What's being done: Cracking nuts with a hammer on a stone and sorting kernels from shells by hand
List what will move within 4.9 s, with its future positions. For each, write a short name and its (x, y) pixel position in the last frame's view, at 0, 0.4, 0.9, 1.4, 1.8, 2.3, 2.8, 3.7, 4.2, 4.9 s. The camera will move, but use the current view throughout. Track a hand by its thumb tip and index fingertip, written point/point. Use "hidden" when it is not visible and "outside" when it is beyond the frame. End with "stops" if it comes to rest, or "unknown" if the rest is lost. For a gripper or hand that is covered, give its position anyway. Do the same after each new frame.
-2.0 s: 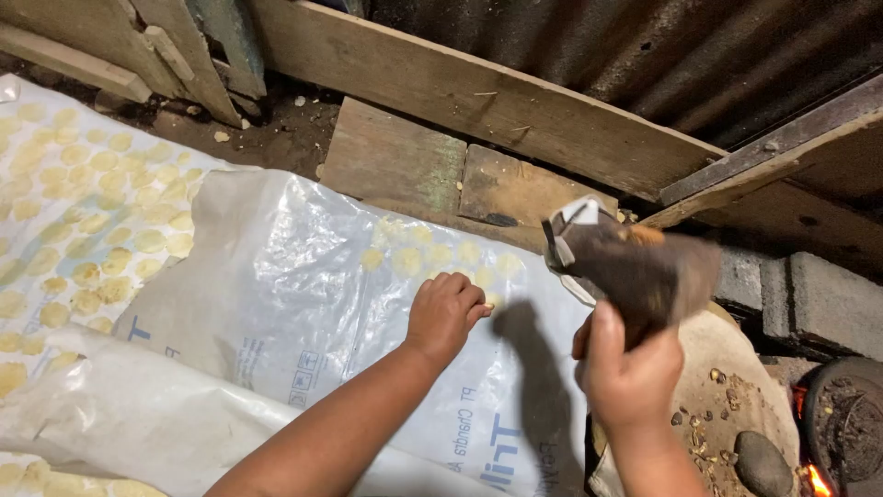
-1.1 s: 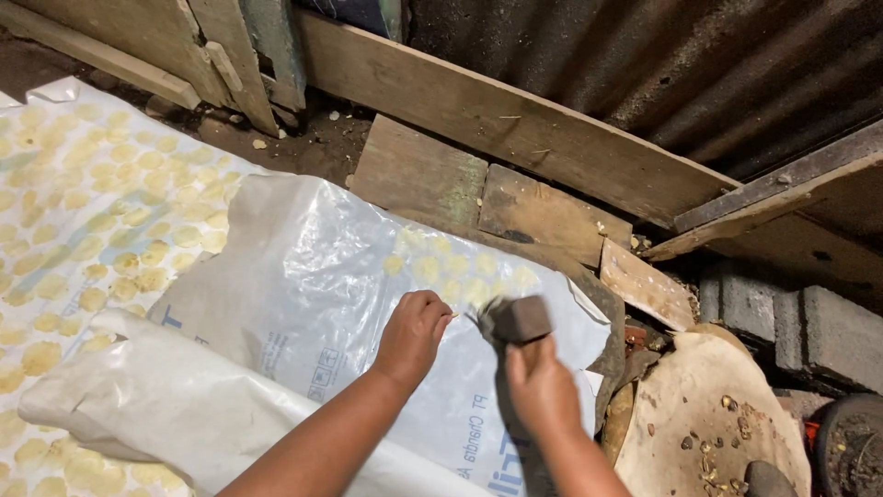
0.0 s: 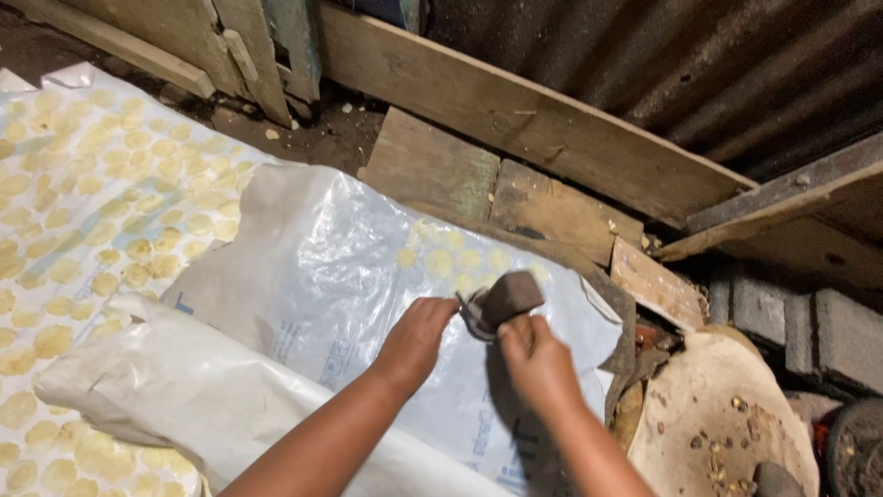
short hammer with wooden handle: (509, 304) (533, 310) (524, 283) (540, 280) (464, 306) (473, 293) (451, 286) (486, 207) (431, 254) (434, 307)
left hand: (442, 329)/(458, 308) (455, 300)/(463, 291) (416, 318)/(417, 304) (443, 312)/(440, 308) (399, 316)/(397, 300) (400, 303)/(406, 286) (388, 292)/(385, 269) (393, 282)/(401, 277) (363, 317)/(361, 312) (368, 314)/(357, 288)
right hand: (506, 335)/(520, 337) (517, 348)/(524, 348) (513, 316)/(534, 321) (527, 317)/(537, 334) (465, 341)/(488, 326) (471, 326)/(492, 326) (450, 319)/(473, 306) (463, 254)/(465, 255) (424, 286)/(453, 284) (437, 339)/(464, 331)

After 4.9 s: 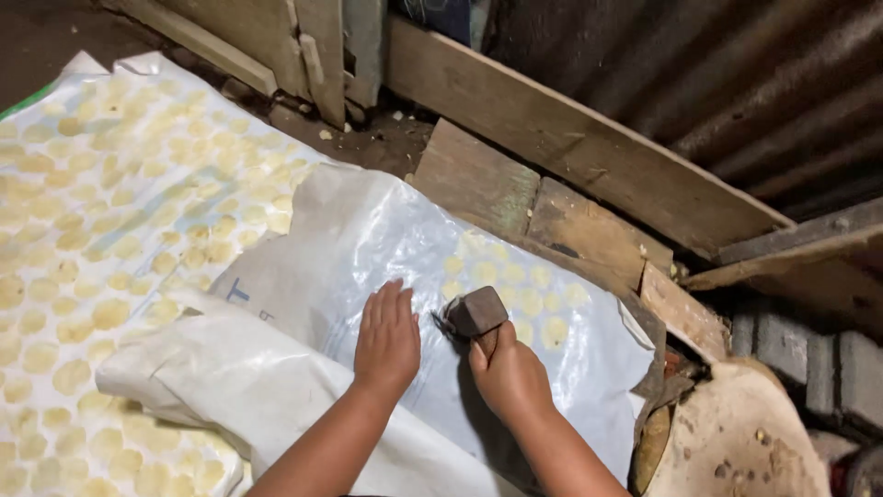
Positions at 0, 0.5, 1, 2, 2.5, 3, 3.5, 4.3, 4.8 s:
short hammer with wooden handle: (477, 316) (480, 317) (599, 436) hidden hidden hidden hidden hidden hidden
left hand: (416, 317)/(407, 291) (424, 325)/(412, 280) (424, 277)/(414, 242) outside outside outside outside outside outside
right hand: (480, 348)/(504, 342) (472, 347)/(495, 339) (539, 459)/(560, 451) outside outside outside outside outside outside

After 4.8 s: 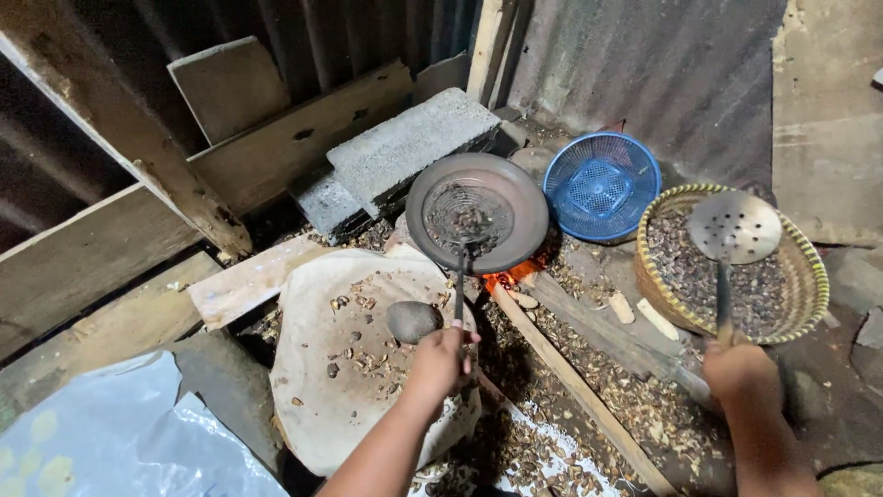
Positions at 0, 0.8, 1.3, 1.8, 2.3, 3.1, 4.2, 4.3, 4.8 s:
wire mesh skimmer: (462, 251) (501, 227) (501, 224) (500, 235) (491, 220) (492, 224) (457, 232) stops
perforated metal ladle: (724, 269) (684, 252) (684, 252) (684, 252) (684, 252) (684, 252) hidden hidden hidden
round grey stone: (413, 320) (413, 320) (413, 320) (413, 320) (413, 320) (413, 320) (409, 343) (408, 338) (379, 352)
handful of roasted nuts in shells: (472, 220) (476, 203) (476, 197) (477, 213) (464, 196) (364, 363) (357, 360) (360, 355) hidden
left hand: (453, 324)/(478, 341) (363, 342)/(342, 309) (461, 469)/(457, 455) (361, 391)/(357, 365) (382, 366)/(332, 333) (375, 364)/(368, 350) (372, 369)/(367, 362) (373, 361)/(370, 358) (364, 365)/(361, 351)
right hand: (714, 345)/(735, 349) (573, 303)/(574, 276) (414, 391)/(398, 382) (576, 300)/(571, 289) (585, 304)/(578, 281) (552, 290)/(558, 276) (400, 355)/(404, 327) (393, 348)/(399, 322) (379, 364)/(369, 342)

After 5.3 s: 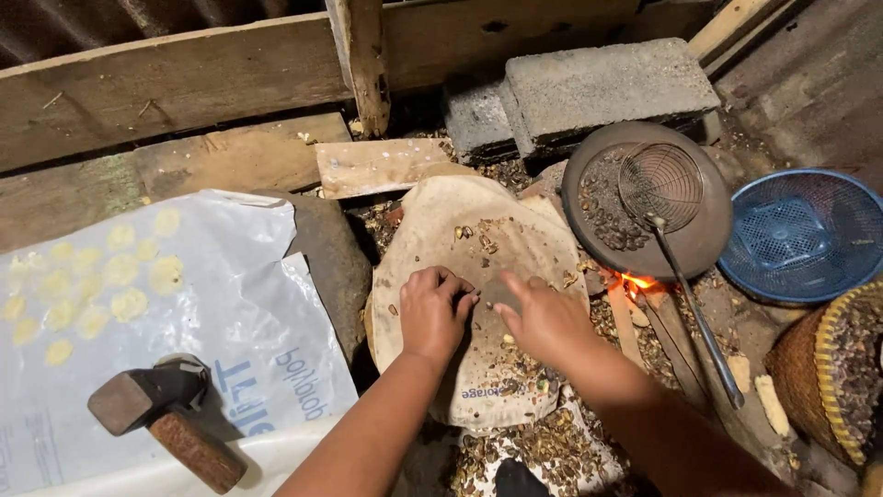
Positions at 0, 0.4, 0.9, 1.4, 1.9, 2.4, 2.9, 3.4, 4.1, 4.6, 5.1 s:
round grey stone: (502, 295) (484, 308) (498, 306) (497, 283) (465, 299) (478, 282) (464, 300) (476, 299) (474, 273) (460, 287) (466, 294)
left hand: (471, 301)/(466, 295) (459, 306)/(465, 293) (473, 306)/(464, 299) (444, 300)/(441, 285) (441, 307)/(437, 286) (444, 301)/(441, 295) (440, 308)/(436, 288) (444, 305)/(443, 298) (435, 302)/(434, 291) (442, 309)/(435, 284) (438, 301)/(435, 297)
right hand: (503, 302)/(500, 274) (490, 322)/(478, 294) (502, 318)/(489, 282) (485, 298)/(498, 265) (467, 321)/(457, 287) (475, 301)/(482, 269) (468, 316)/(460, 284) (476, 322)/(468, 289) (474, 287)/(479, 259) (464, 310)/(461, 271) (468, 311)/(459, 281)

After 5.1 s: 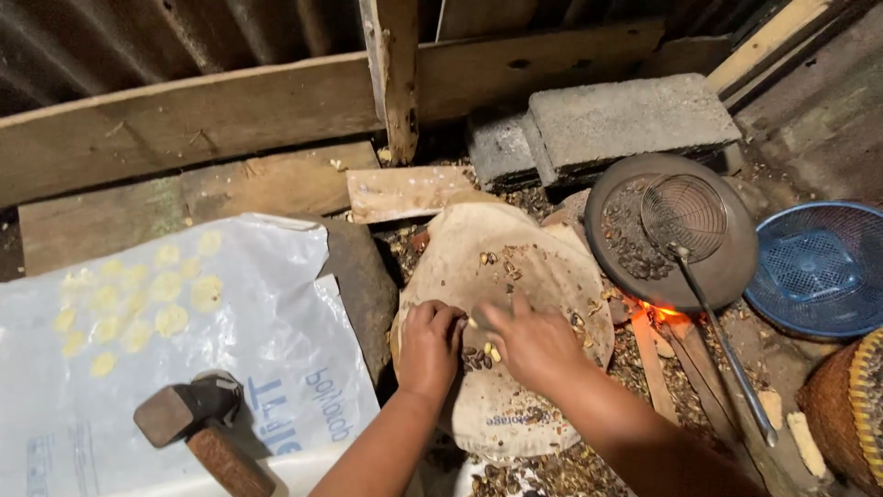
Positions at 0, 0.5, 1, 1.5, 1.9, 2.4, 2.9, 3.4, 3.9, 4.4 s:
round grey stone: (491, 318) (496, 305) (508, 317) (501, 305) (500, 326) (481, 314) (504, 294) (527, 290) stops
long flat firewood stick: (655, 373) (655, 373) (655, 373) (655, 373) (655, 373) (655, 373) (655, 373) (668, 399) (698, 404) (730, 432)
left hand: (462, 323)/(460, 319) (461, 334)/(461, 322) (479, 326)/(467, 320) (465, 329)/(461, 315) (471, 331)/(464, 321) (458, 332)/(452, 320) (468, 338)/(460, 324) (464, 325)/(457, 316) (526, 364)/(533, 368) (556, 436)/(558, 458)
right hand: (493, 335)/(483, 305) (496, 326)/(497, 288) (508, 338)/(502, 307) (499, 322)/(507, 289) (501, 342)/(481, 314) (484, 337)/(481, 300) (505, 308)/(490, 281) (647, 405)/(685, 388) (658, 394)/(642, 387) (605, 397)/(602, 406)

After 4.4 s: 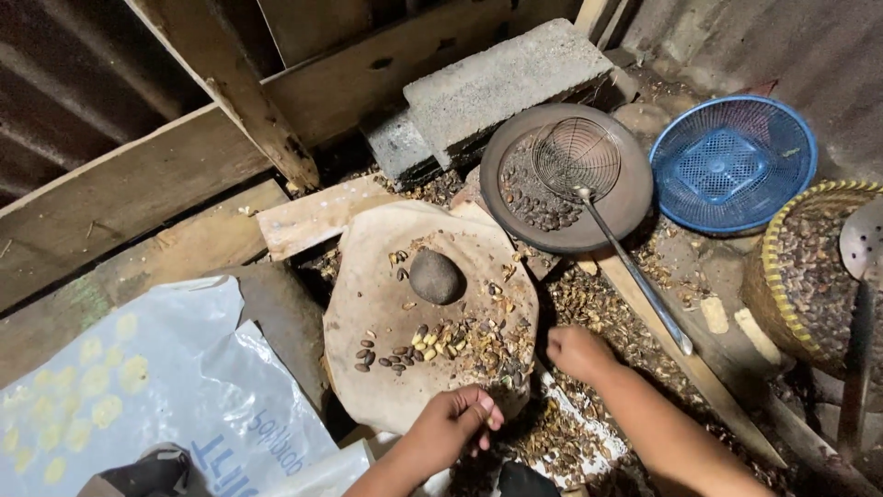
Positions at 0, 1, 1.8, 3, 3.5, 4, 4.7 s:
handful of pale nut kernels: (436, 344) (436, 344) (436, 344) (468, 329) (462, 329) (443, 353) (389, 377)
left hand: (489, 405)/(495, 425) (420, 351)/(411, 344) (413, 332)/(410, 332) (429, 328)/(422, 327) (400, 342)/(406, 348) (366, 327)/(388, 348) (365, 370)/(383, 358)
right hand: (555, 351)/(555, 360) (466, 346)/(463, 349) (469, 341)/(467, 332) (461, 330)/(455, 331) (449, 340)/(445, 331) (447, 359)/(438, 350) (430, 343)/(431, 337)

